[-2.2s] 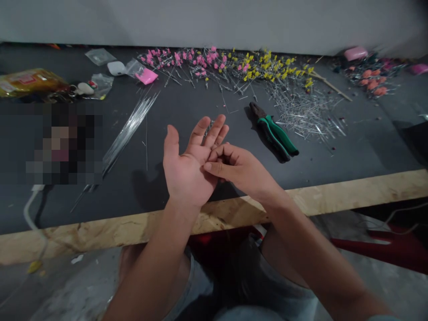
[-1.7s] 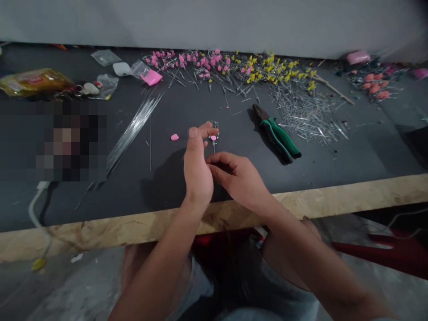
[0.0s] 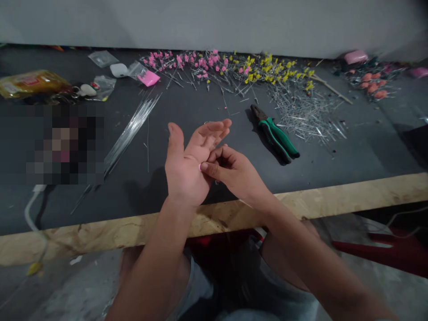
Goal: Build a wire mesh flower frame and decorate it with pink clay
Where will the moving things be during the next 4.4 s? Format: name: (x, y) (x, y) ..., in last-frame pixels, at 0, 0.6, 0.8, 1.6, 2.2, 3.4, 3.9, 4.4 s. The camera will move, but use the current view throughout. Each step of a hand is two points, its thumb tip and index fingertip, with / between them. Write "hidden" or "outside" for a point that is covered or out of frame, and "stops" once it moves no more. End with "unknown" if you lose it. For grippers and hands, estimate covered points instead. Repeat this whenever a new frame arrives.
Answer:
left hand: (164, 117)/(225, 129) (166, 118)/(226, 132) (167, 120)/(226, 130) (165, 122)/(225, 128) (175, 124)/(233, 134) (153, 122)/(221, 122) (156, 120)/(222, 124) (158, 122)/(221, 123)
right hand: (201, 166)/(210, 168) (202, 166)/(215, 167) (201, 167)/(216, 166) (200, 169)/(218, 168) (203, 170)/(221, 168) (200, 174)/(218, 170) (199, 174)/(218, 169) (207, 160)/(218, 166)

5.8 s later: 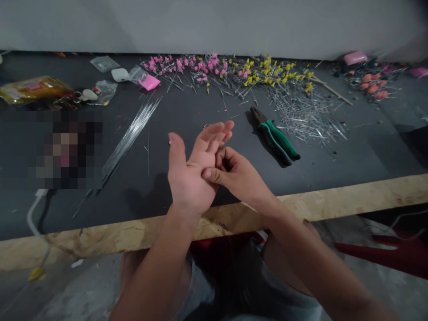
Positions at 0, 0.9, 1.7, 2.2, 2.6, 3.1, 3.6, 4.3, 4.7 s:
pink clay lump: (172, 140) (172, 140) (172, 140) (172, 140) (172, 140) (172, 140) (172, 140) (174, 135) (176, 123)
left hand: (167, 130)/(222, 129) (148, 147)/(191, 114) (191, 140)/(205, 140) (188, 157)/(194, 152) (163, 147)/(169, 144) (167, 142)/(169, 135) (163, 127)/(162, 132) (176, 137)/(172, 135) (181, 123)/(174, 122)
right hand: (201, 173)/(220, 169) (181, 219)/(194, 154) (203, 169)/(206, 158) (208, 160)/(209, 156) (222, 154)/(220, 153) (239, 156)/(235, 157) (238, 157)/(234, 160) (239, 154)/(235, 157) (231, 157)/(226, 160)

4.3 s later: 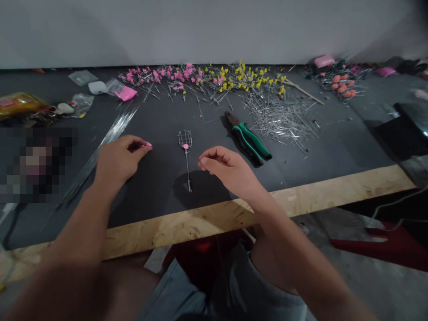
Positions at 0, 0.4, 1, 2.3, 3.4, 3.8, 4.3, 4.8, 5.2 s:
pink clay lump: (148, 144) (150, 133) stops
small pink clay piece: hidden hidden hidden (175, 173) hidden hidden hidden (189, 177) (183, 172)
left hand: (150, 146)/(147, 144) (154, 132)/(150, 132) (144, 160)/(143, 158) (181, 176)/(181, 166) (177, 155)/(179, 145) (185, 165)/(187, 157) (182, 176)/(188, 173) (189, 187)/(194, 176) (184, 175)/(185, 170)
right hand: (201, 160)/(200, 163) (192, 164)/(190, 166) (186, 167)/(185, 170) (178, 171)/(178, 176) (182, 161)/(179, 161) (184, 159)/(177, 164) (185, 172)/(176, 170) (188, 176)/(187, 177) (187, 178)/(180, 175)

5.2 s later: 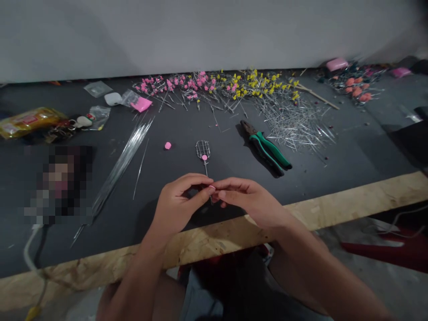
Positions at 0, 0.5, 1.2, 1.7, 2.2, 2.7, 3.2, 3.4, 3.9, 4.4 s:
pink clay lump: (168, 145) (168, 145) (168, 145) (168, 145) (168, 145) (168, 145) (168, 145) (168, 147) (168, 164) (183, 172)
small pink clay piece: (212, 187) (214, 179) (218, 155) (209, 152) (209, 152) (210, 152) hidden hidden hidden hidden
left hand: (212, 190)/(213, 184) (215, 193)/(211, 180) (217, 189)/(219, 184) (215, 192)/(217, 185) (215, 192)/(217, 184) (215, 192)/(217, 183) (178, 178)/(180, 172) (173, 178)/(175, 173) (172, 170)/(172, 157) (184, 173)/(183, 170)
right hand: (218, 194)/(210, 191) (215, 182)/(213, 181) (215, 157)/(217, 157) (206, 155)/(211, 155) (207, 155)/(210, 157) (209, 154)/(212, 155) (181, 143)/(179, 137) (168, 148)/(168, 142) (171, 164)/(175, 167) (203, 173)/(205, 179)

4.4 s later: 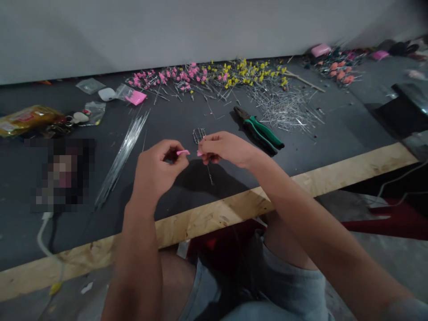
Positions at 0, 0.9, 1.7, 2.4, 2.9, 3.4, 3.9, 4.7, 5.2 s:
pink clay lump: (183, 152) (166, 150) (165, 145) stops
small pink clay piece: (199, 153) (216, 149) (206, 152) (199, 155) (202, 152) (205, 149) (207, 146) (210, 142) (212, 140)
left hand: (183, 155)/(182, 153) (172, 153)/(166, 145) (216, 168)/(216, 163) (198, 158)/(198, 154) (177, 143)/(179, 141) (190, 142)/(191, 143) (211, 148)/(206, 142) (211, 139)/(207, 136) (215, 143)/(212, 138)
right hand: (201, 152)/(203, 157) (217, 153)/(212, 150) (209, 162)/(216, 168) (205, 157)/(197, 161) (205, 171)/(199, 163) (214, 175)/(204, 171) (210, 151)/(202, 150) (212, 146)/(204, 141) (214, 139)/(211, 143)

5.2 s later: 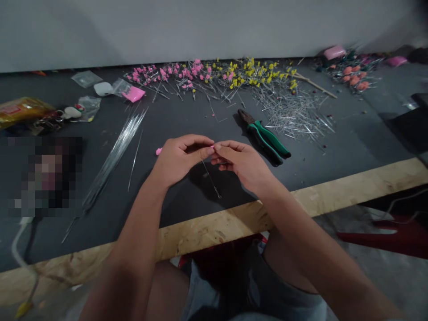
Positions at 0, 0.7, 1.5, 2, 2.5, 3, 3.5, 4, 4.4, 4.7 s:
small pink clay piece: (213, 146) (209, 148) (188, 146) (194, 150) stops
left hand: (216, 151)/(213, 144) (210, 150)/(209, 146) (188, 148)/(188, 147) (194, 151)/(196, 151) (194, 151)/(195, 148) (193, 149)/(195, 149) (192, 151)/(193, 150) (192, 151)/(192, 150) (171, 149)/(169, 144) (165, 156)/(159, 144)
right hand: (214, 146)/(211, 149) (215, 154)/(208, 152) (209, 173)/(204, 157) (208, 180)/(202, 170) (209, 183)/(202, 176) (209, 183)/(202, 176) (208, 183)/(202, 176) (208, 182)/(202, 177) (209, 180)/(203, 177) (212, 172)/(207, 174)

